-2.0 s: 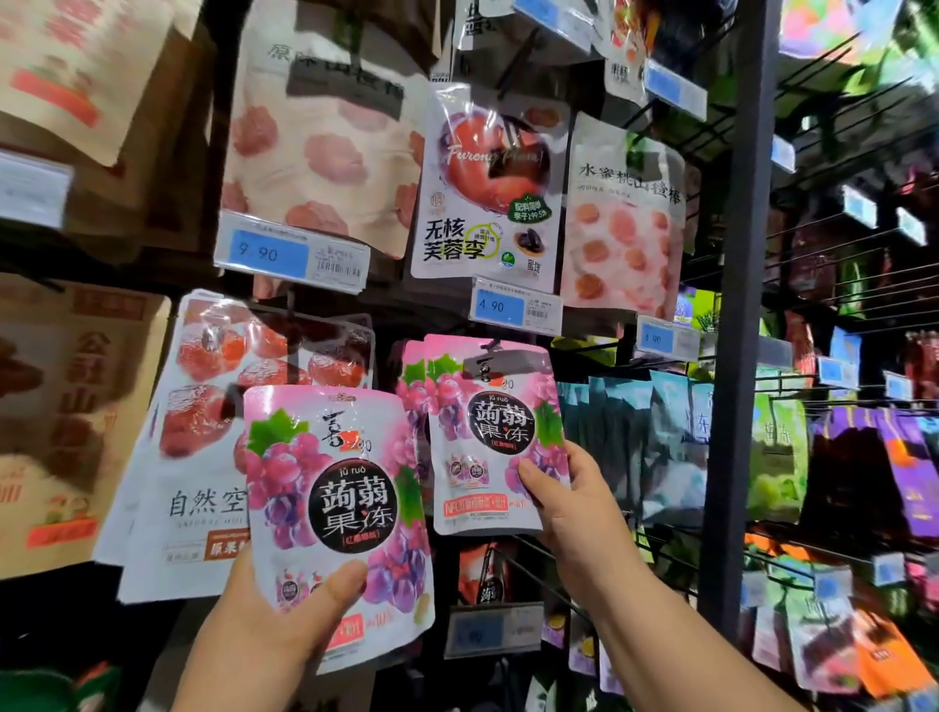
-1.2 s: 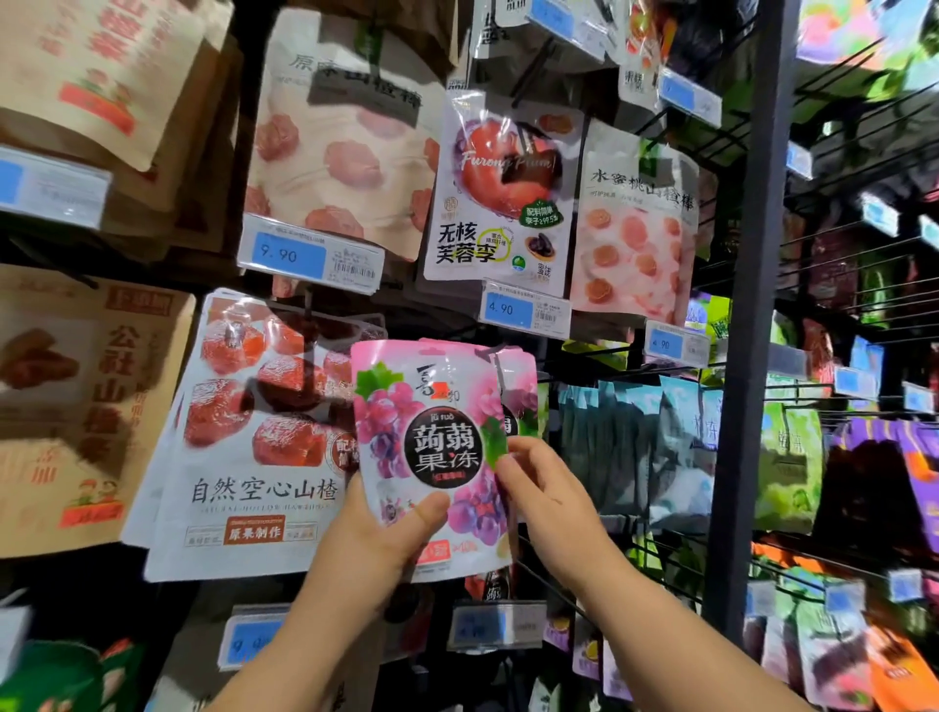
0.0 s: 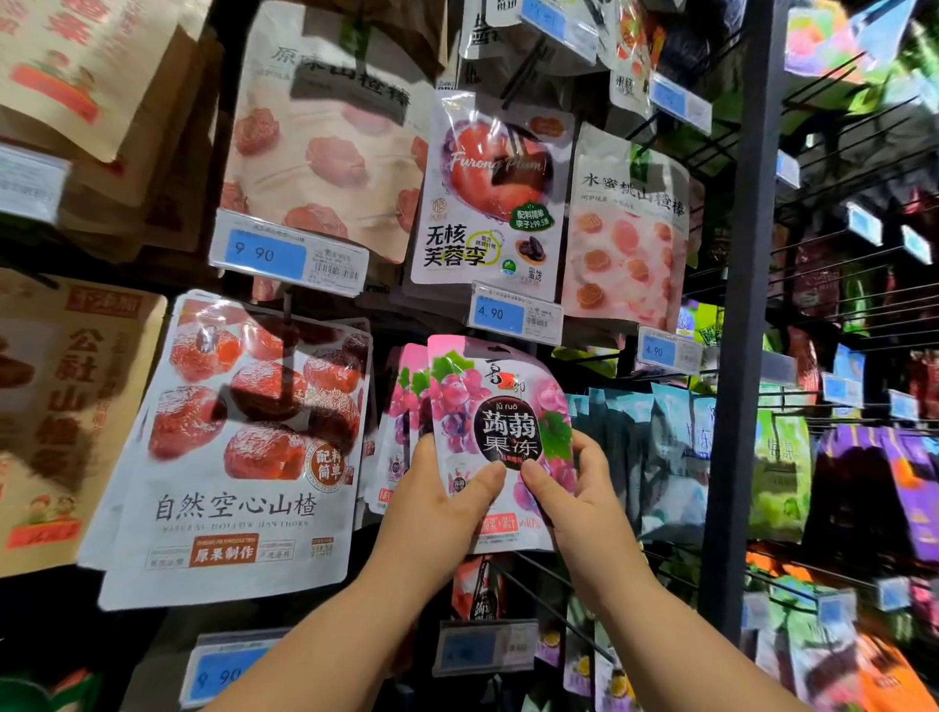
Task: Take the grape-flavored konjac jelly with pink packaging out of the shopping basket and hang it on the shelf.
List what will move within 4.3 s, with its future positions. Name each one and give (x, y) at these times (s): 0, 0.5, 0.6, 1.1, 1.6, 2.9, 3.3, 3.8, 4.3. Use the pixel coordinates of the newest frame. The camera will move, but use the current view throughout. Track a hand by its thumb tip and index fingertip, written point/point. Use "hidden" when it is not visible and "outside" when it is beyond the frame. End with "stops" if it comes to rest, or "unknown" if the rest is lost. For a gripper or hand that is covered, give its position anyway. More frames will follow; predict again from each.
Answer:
pink grape konjac jelly pouch: (502, 443) (478, 440) (477, 439) (458, 433) (453, 436) hidden hidden hidden hidden
left hand: (501, 462)/(469, 430) (482, 449)/(419, 406) (478, 453)/(409, 402) (456, 452)/(405, 404) (447, 473)/(395, 427) outside outside outside outside
right hand: (522, 467)/(541, 432) (498, 450)/(528, 426) (495, 454)/(523, 429) (482, 470)/(509, 445) (466, 489)/(503, 461) outside unknown

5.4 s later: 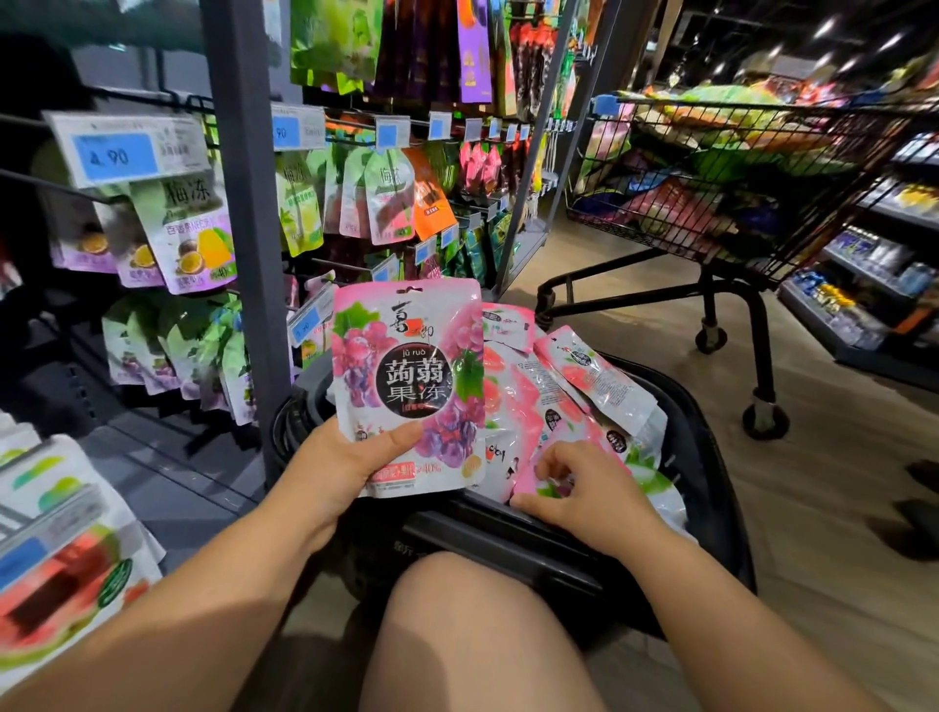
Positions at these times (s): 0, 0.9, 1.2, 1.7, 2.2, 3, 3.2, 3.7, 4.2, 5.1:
pink grape konjac jelly pouch: (411, 386) (406, 387) (408, 384) (412, 388) (381, 331) outside hidden hidden hidden hidden
pink grape konjac jelly pouch: (575, 452) (652, 429) (634, 445) (619, 438) (550, 312) outside hidden hidden hidden hidden
left hand: (420, 435)/(417, 406) (413, 437)/(414, 406) (416, 434)/(415, 403) (419, 437)/(417, 405) (402, 388)/(388, 361) outside unknown
right hand: (509, 501)/(542, 484) (731, 333)/(713, 356) (724, 385)/(704, 388) (593, 493)/(641, 420) (549, 371)/(570, 348) outside outside unknown

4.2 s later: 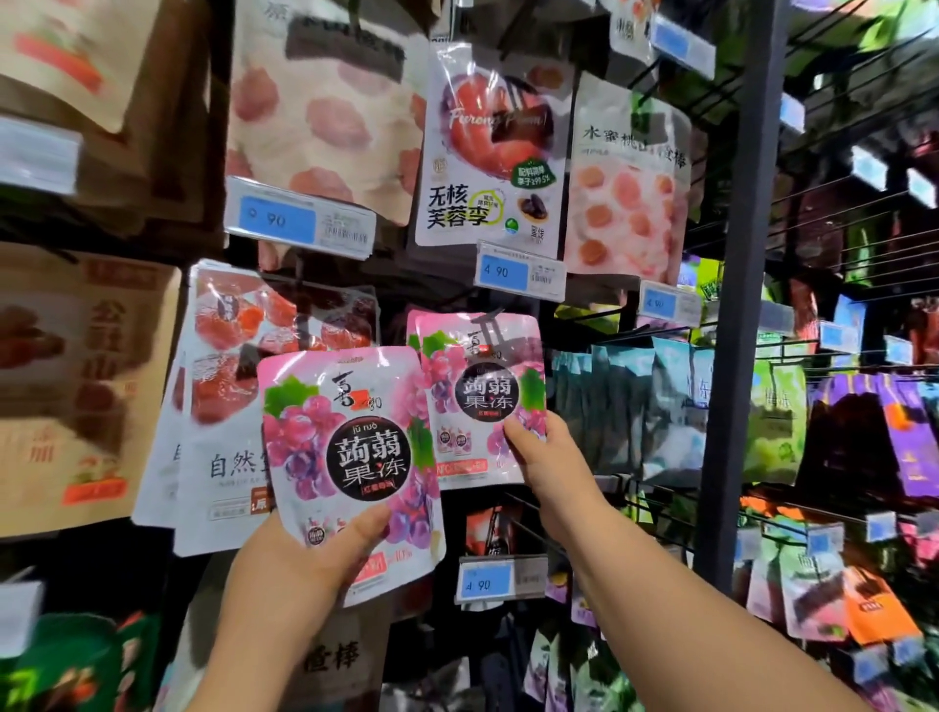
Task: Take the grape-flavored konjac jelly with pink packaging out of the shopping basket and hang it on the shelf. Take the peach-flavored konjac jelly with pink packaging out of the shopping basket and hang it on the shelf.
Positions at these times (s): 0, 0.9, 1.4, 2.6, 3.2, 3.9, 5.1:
pink grape konjac jelly pouch: (355, 470) (502, 392) (498, 392) (490, 395) (482, 402) (481, 396) hidden
left hand: (393, 505)/(365, 501) (521, 409)/(483, 413) (512, 401)/(452, 388) (502, 400)/(440, 383) (455, 456)/(431, 466) (480, 491)/(431, 465) outside
right hand: (497, 412)/(500, 413) (523, 399)/(530, 390) (520, 391)/(530, 375) (511, 399)/(518, 390) (517, 414)/(527, 406) (541, 461)/(543, 455) outside

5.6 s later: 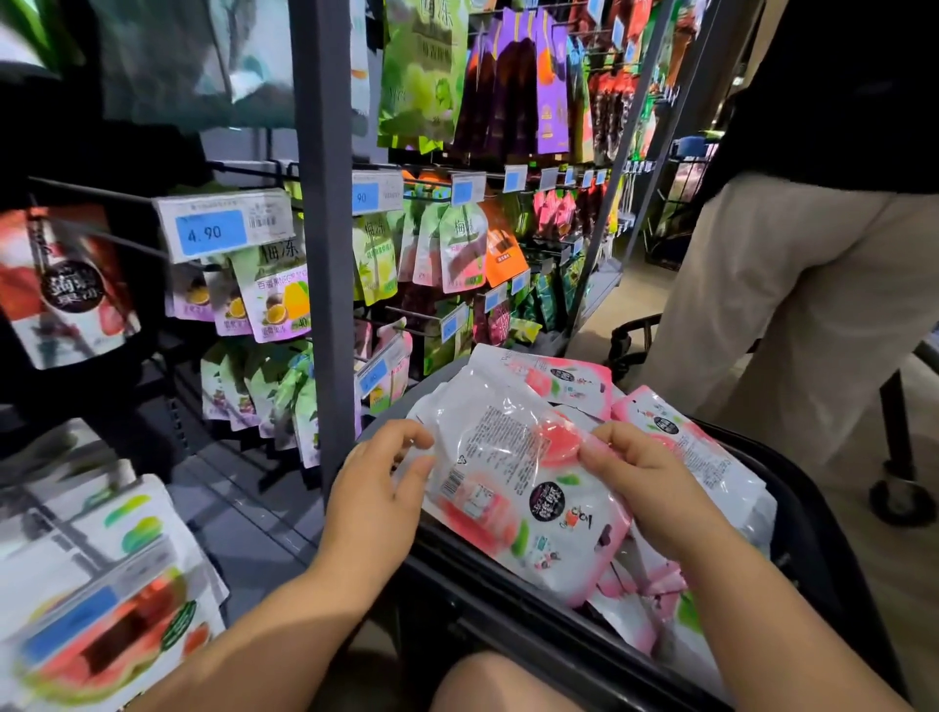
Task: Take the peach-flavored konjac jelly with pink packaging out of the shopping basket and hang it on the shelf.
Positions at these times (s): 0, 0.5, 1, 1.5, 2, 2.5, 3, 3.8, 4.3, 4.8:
pink peach konjac jelly pouch: (516, 487) (520, 487) (514, 484) (497, 480) (516, 514) (471, 495) (461, 490) (430, 426) (119, 450) outside
pink peach konjac jelly pouch: (693, 458) (693, 458) (693, 458) (693, 458) (693, 458) (679, 441) (682, 444) (587, 391) (265, 436) outside
left hand: (428, 453)/(436, 447) (479, 542)/(484, 455) (432, 487)/(449, 431) (463, 456)/(453, 433) (538, 574)/(525, 501) (500, 544)/(476, 495) (478, 537)/(465, 487) (455, 472)/(428, 433) (216, 497)/(180, 470) outside
right hand: (570, 446)/(576, 463) (561, 435)/(538, 441) (553, 457)/(546, 436) (542, 482)/(540, 450) (531, 468)/(551, 479) (660, 468)/(683, 445) (673, 462)/(673, 477) (642, 377)/(625, 402) (308, 467)/(338, 417) (96, 486)/(131, 417)

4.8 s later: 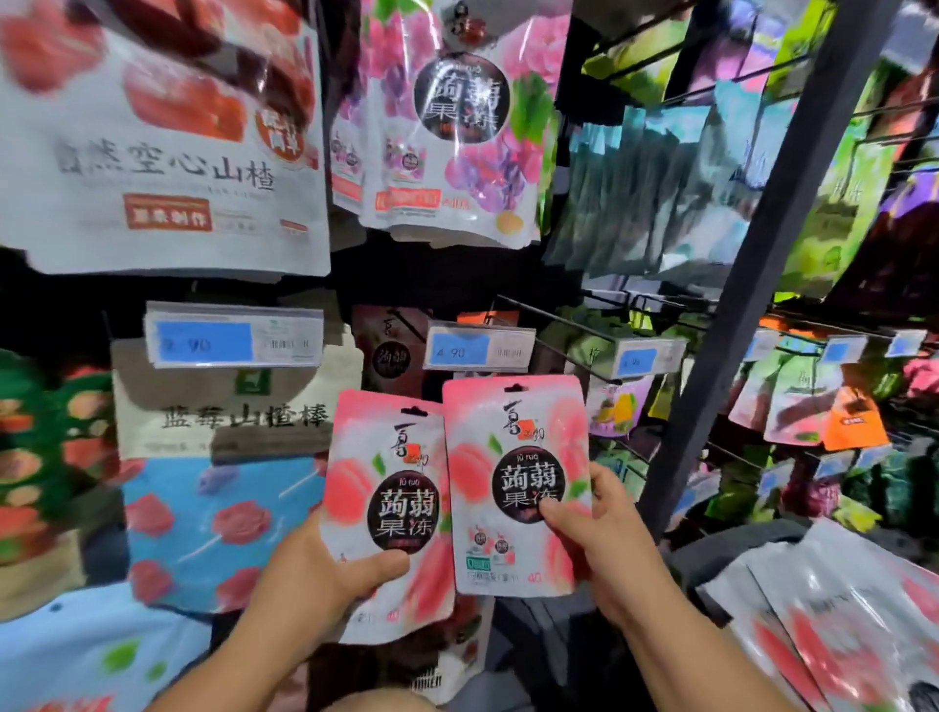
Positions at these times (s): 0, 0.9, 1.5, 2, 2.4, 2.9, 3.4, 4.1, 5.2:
pink peach konjac jelly pouch: (390, 514) (306, 507) (326, 501) (425, 473) (449, 460) (458, 456) (441, 445) (427, 438) (427, 438)
pink peach konjac jelly pouch: (519, 484) (449, 458) (442, 430) (421, 419) (402, 409) (374, 395) (374, 395) hidden hidden
pink peach konjac jelly pouch: (917, 701) (917, 701) (917, 701) (917, 701) (917, 701) (917, 701) (917, 701) (917, 701) (861, 652)
left hand: (401, 568)/(369, 552) (315, 557)/(275, 552) (327, 554)/(297, 553) (413, 518)/(395, 500) (445, 499)/(426, 478) (456, 498)/(437, 472) (448, 473)/(411, 452) (477, 494)/(467, 447) outside
right hand: (540, 512)/(552, 472) (472, 481)/(482, 448) (480, 454)/(496, 429) (436, 481)/(439, 458) (465, 462)/(466, 439) (478, 456)/(482, 434) (456, 434)/(463, 418) (595, 516)/(601, 517) (918, 692)/outside

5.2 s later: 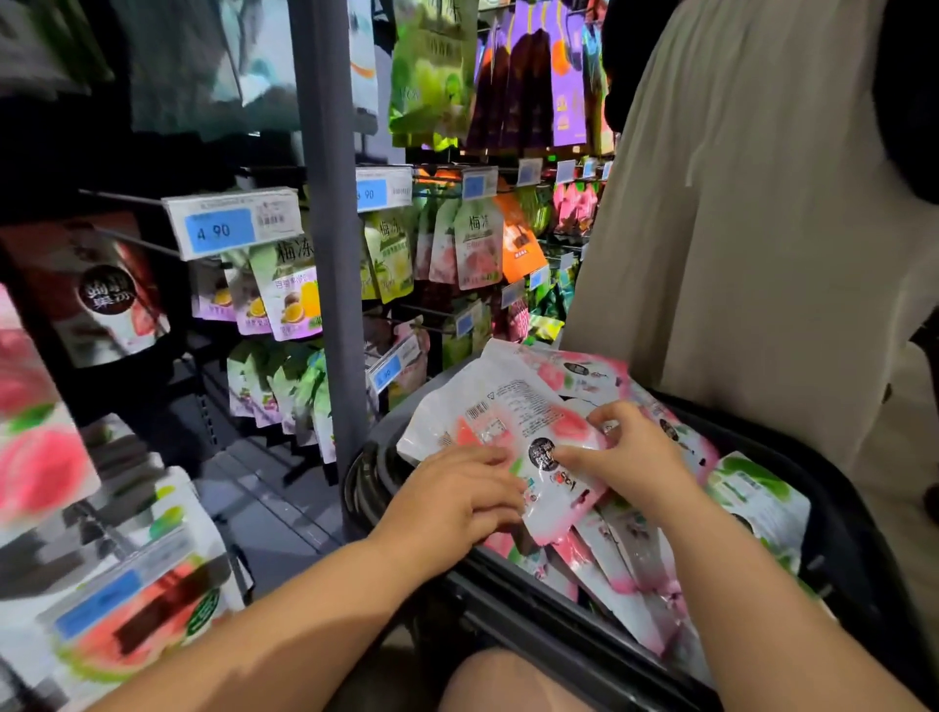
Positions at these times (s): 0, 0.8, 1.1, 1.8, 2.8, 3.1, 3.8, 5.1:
pink peach konjac jelly pouch: (516, 437) (497, 427) (480, 450) (425, 427) (379, 380) (374, 355) (73, 464) outside
pink peach konjac jelly pouch: (572, 373) (572, 373) (570, 373) (566, 373) (561, 365) (538, 401) (316, 488) (74, 455)
left hand: (526, 512)/(526, 508) (444, 362)/(449, 381) (415, 348)/(416, 365) (455, 455)/(439, 432) (396, 400)/(362, 396) (380, 384)/(357, 384) (207, 504)/(199, 475) outside
right hand: (549, 448)/(584, 417) (557, 432)/(554, 408) (505, 380)/(512, 372) (591, 418)/(598, 389) (610, 312)/(609, 325) (521, 259)/(542, 271) (180, 350)/(250, 328) outside/(40, 439)

